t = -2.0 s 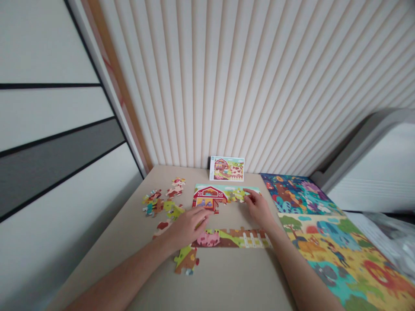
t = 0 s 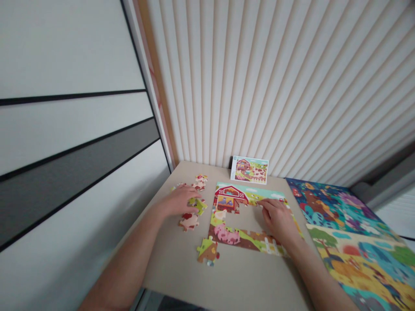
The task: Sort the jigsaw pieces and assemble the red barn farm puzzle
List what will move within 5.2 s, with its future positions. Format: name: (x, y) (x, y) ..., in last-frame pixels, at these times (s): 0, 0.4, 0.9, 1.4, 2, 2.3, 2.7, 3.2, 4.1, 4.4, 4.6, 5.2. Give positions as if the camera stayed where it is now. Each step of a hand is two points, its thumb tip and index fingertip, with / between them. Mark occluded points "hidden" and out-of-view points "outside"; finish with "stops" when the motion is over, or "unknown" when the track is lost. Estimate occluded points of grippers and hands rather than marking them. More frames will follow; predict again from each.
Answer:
green puzzle piece with small house: (200, 206) (199, 206) (231, 205) (236, 209) (273, 202) stops
cream puzzle piece with brown cow spots: (198, 186) (198, 186) (198, 186) (198, 186) (198, 186) (198, 186) (198, 186) (199, 189) (200, 194) stops
left hand: (197, 209)/(202, 199) (197, 213)/(199, 201) (229, 208)/(229, 196) (233, 216)/(233, 213) (231, 216)/(234, 210) (232, 217)/(235, 213) (232, 217)/(235, 211) (205, 192)/(208, 188) (199, 185)/(200, 185) (201, 185)/(203, 177) stops
right hand: (266, 208)/(256, 204) (257, 214)/(247, 209) (240, 224)/(233, 217) (244, 213)/(238, 209) (282, 199)/(277, 198) (276, 200)/(274, 195) (269, 207)/(266, 203) (285, 197)/(280, 199) (279, 200)/(275, 203) (291, 196)/(287, 199) (290, 197)/(286, 201) (287, 197)/(284, 201)

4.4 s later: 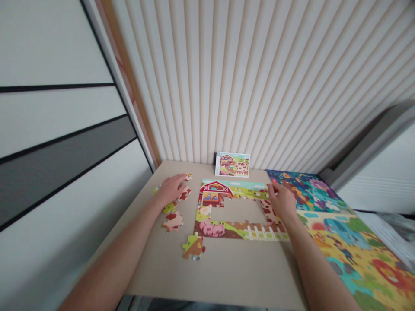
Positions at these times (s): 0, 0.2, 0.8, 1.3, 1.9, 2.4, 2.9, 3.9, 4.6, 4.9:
cow face puzzle piece: (187, 177) (186, 180) (186, 180) (187, 177) (226, 204) (245, 201) stops
red barn door puzzle piece: (164, 187) (164, 187) (164, 187) (164, 187) (164, 187) (164, 187) (164, 187) (163, 190) (185, 182) (204, 191)
left hand: (185, 184)/(188, 176) (185, 183)/(186, 176) (186, 183)/(185, 175) (189, 178)/(188, 176) (220, 210)/(223, 205) (217, 213)/(221, 215) (212, 208)/(216, 210) (169, 188)/(159, 188) (188, 182)/(186, 182) (206, 196)/(205, 185)
right hand: (270, 186)/(267, 189) (268, 186)/(266, 191) (266, 187)/(264, 191) (262, 188)/(258, 190) (232, 203)/(230, 202) (248, 199)/(245, 197) (242, 203)/(239, 202) (246, 198)/(244, 201) (250, 195)/(248, 197) (248, 196)/(245, 198)

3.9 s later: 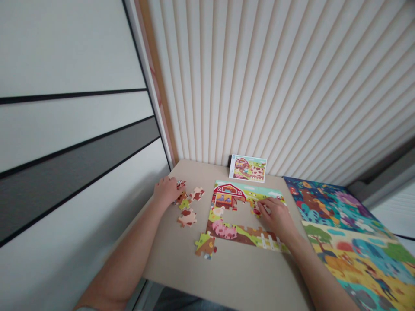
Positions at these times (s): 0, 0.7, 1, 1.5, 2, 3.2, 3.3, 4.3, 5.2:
red barn door puzzle piece: (180, 187) (201, 181) (219, 192) (229, 206) (244, 204) (241, 204) stops
brown and green path puzzle piece: (206, 245) (206, 245) (206, 245) (206, 245) (206, 245) (206, 245) (206, 245) (235, 220) (212, 245)
left hand: (184, 186)/(176, 185) (203, 181)/(202, 181) (221, 197)/(219, 186) (233, 214)/(233, 198) (222, 206)/(228, 204) (226, 208)/(234, 204) (220, 202)/(227, 198) (215, 199)/(220, 196) (186, 201)/(187, 189)
right hand: (260, 204)/(258, 207) (265, 202)/(262, 203) (263, 202)/(260, 203) (236, 215)/(233, 216) (254, 204)/(249, 198) (250, 209)/(246, 209) (248, 210)/(244, 210) (236, 217)/(234, 204) (226, 244)/(216, 238)

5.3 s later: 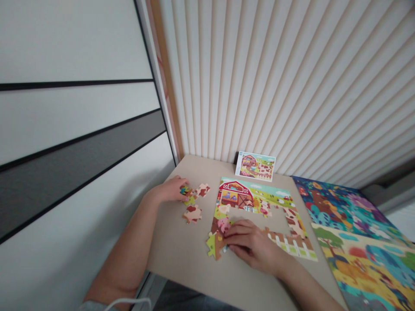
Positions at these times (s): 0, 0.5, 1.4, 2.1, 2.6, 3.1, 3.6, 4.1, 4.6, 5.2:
brown and green path puzzle piece: (217, 244) (211, 252) (211, 252) (211, 252) (211, 252) (211, 252) (211, 252) (211, 252) (210, 253) (221, 243)
teal and orange puzzle piece: (185, 189) (193, 181) (197, 176) stops
left hand: (187, 199)/(189, 186) (190, 183)/(193, 176) (194, 180)/(195, 175) (198, 191)/(195, 184) (205, 196)/(202, 191) (195, 180)/(199, 176) (193, 182)/(188, 186) (197, 190)/(192, 189) (212, 196)/(210, 198) (220, 198)/(217, 201)
right hand: (233, 250)/(221, 246) (231, 257)/(224, 259) (231, 258)/(224, 259) (232, 258)/(224, 259) (231, 258)/(223, 259) (232, 259)/(223, 258) (232, 258)/(221, 256) (232, 256)/(222, 255) (219, 281)/(213, 256) (232, 252)/(219, 236)

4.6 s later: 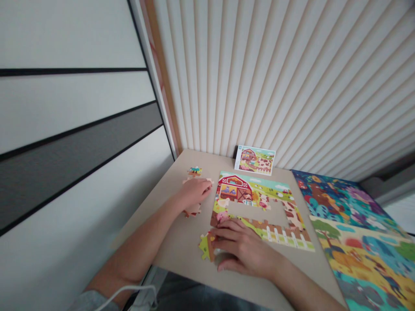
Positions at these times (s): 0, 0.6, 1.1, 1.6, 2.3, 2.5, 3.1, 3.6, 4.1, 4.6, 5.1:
brown and green path puzzle piece: (209, 246) (220, 236) (233, 208) (233, 208) (236, 209) (236, 209) (236, 209) (236, 209) (236, 209) (236, 209) hidden
green puzzle piece with cream corner: (190, 185) (190, 185) (190, 185) (190, 185) (190, 182) (190, 181) (196, 179) (233, 204) (260, 194) (258, 211) (262, 207)
left hand: (211, 190)/(209, 192) (219, 192)/(216, 195) (222, 206)/(224, 208) (221, 210)/(225, 212) (202, 183)/(200, 182) (194, 185)/(187, 180) (196, 183)/(200, 176) (228, 208)/(234, 189) (231, 203)/(238, 197) (234, 215)/(238, 214) (233, 216)/(240, 215)
right hand: (218, 272)/(212, 249) (231, 245)/(218, 229) (241, 217)/(230, 211) (239, 224)/(229, 209) (238, 227)/(232, 222) (237, 231)/(231, 227) (235, 240)/(230, 238) (243, 212)/(239, 200) (267, 193)/(266, 187) (262, 209)/(263, 209) (270, 204)/(265, 203)

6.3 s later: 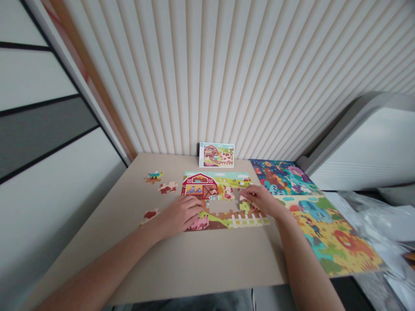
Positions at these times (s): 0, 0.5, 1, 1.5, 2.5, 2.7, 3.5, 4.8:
green puzzle piece with cream corner: (246, 205) (246, 185) (243, 186) (245, 186) (242, 190) (239, 191) (226, 195) (227, 190)
left hand: (199, 216)/(207, 213) (199, 216)/(207, 213) (199, 217)/(207, 213) (198, 217)/(207, 213) (199, 217)/(207, 213) (198, 217)/(207, 213) (199, 217)/(204, 215) (195, 210)/(200, 207)
right hand: (243, 194)/(241, 198) (252, 183)/(248, 180) (251, 185)/(246, 182) (252, 184)/(249, 181) (244, 189)/(246, 191) (242, 188)/(243, 190) (228, 196)/(223, 185) (232, 190)/(232, 183)

